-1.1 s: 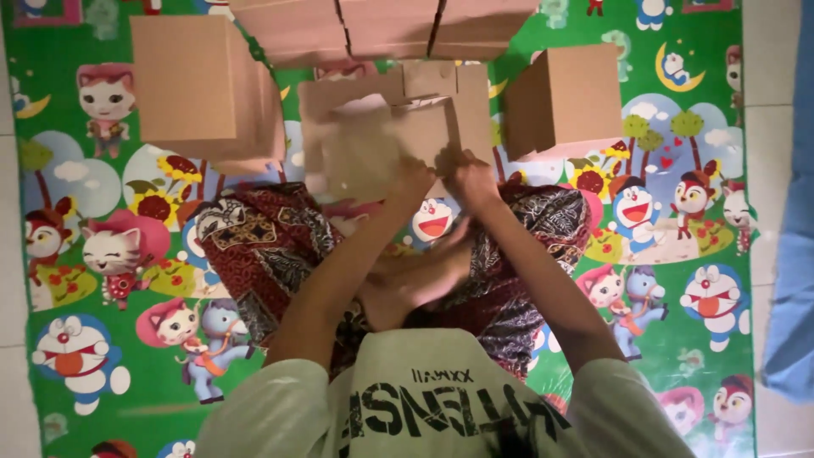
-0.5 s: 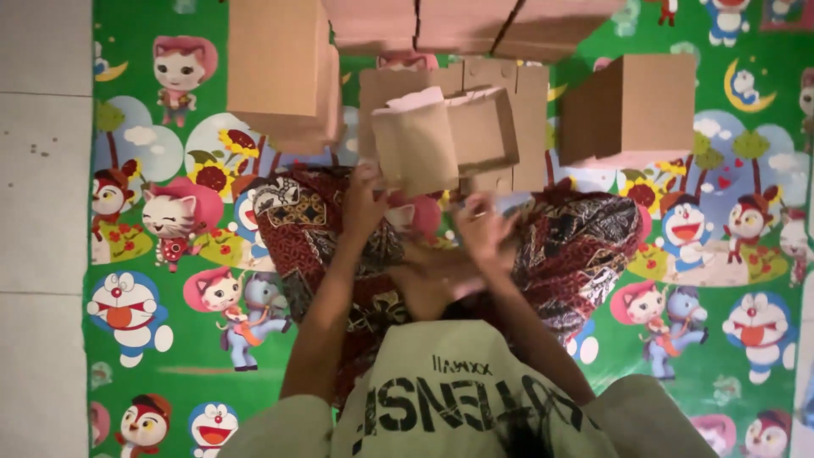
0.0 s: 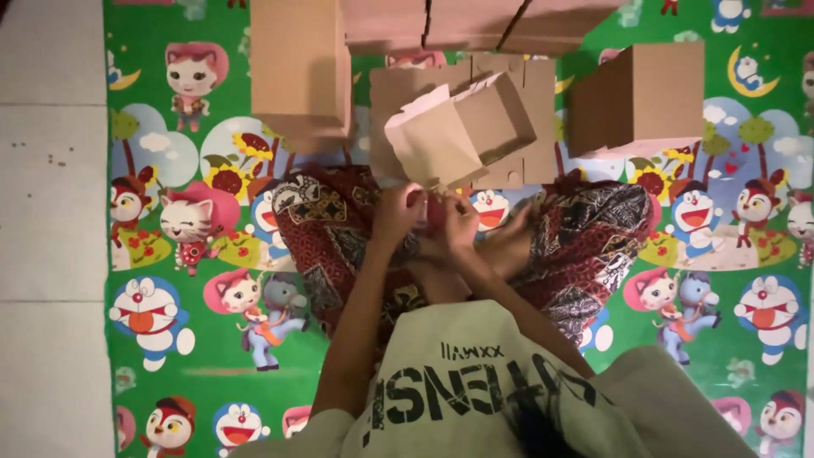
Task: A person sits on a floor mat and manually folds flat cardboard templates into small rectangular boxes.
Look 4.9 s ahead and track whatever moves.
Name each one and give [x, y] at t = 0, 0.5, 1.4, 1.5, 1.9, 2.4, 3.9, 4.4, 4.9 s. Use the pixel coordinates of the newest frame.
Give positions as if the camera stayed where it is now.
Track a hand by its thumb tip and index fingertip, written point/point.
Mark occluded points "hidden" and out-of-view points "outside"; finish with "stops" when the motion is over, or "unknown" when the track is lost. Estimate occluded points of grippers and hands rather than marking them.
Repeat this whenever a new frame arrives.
small brown cardboard box with hinged lid: [460, 130] [460, 130] [454, 131] [459, 128] [475, 107] [494, 144] [434, 156] [429, 157] [431, 142]
left hand: [426, 196]/[422, 190] [431, 196]/[431, 188] [429, 196]/[433, 185] [424, 184]/[426, 179] [445, 144]/[444, 150] [432, 171]/[430, 176] [477, 144]/[472, 135] [479, 155]/[471, 147] [483, 136]/[468, 138]
right hand: [446, 196]/[446, 191] [433, 201]/[436, 197] [447, 199]/[441, 193] [447, 205]/[441, 198] [471, 215]/[484, 190] [523, 195]/[544, 151] [494, 143]/[488, 137] [474, 157]/[480, 150] [475, 155]/[485, 147]

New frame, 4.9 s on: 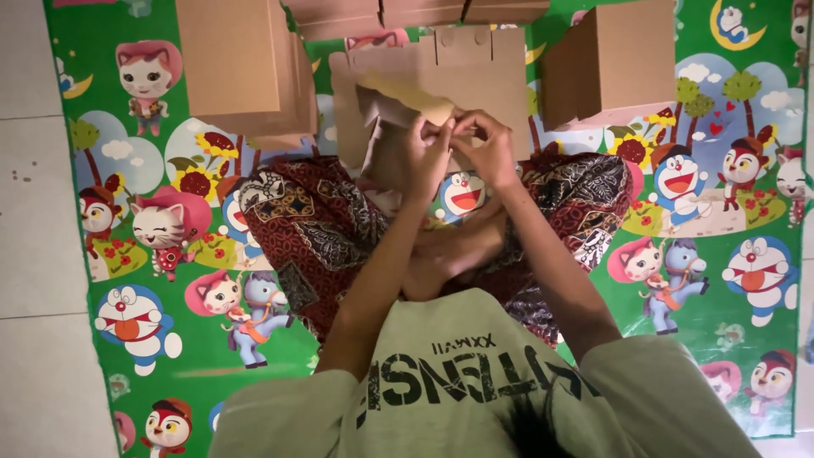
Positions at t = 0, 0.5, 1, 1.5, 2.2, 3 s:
small brown cardboard box with hinged lid: [401, 130] [409, 121] [408, 126] [405, 129] [418, 121] [421, 114]
left hand: [452, 120]/[438, 122] [418, 178]/[428, 170] [397, 207]/[401, 197] [375, 150]/[366, 144] [378, 158]/[376, 148] [375, 104]/[366, 91]
right hand: [445, 140]/[454, 131] [444, 144]/[451, 148] [450, 163]/[452, 167] [443, 153]/[450, 162] [462, 141]/[464, 140] [468, 94]/[468, 69]

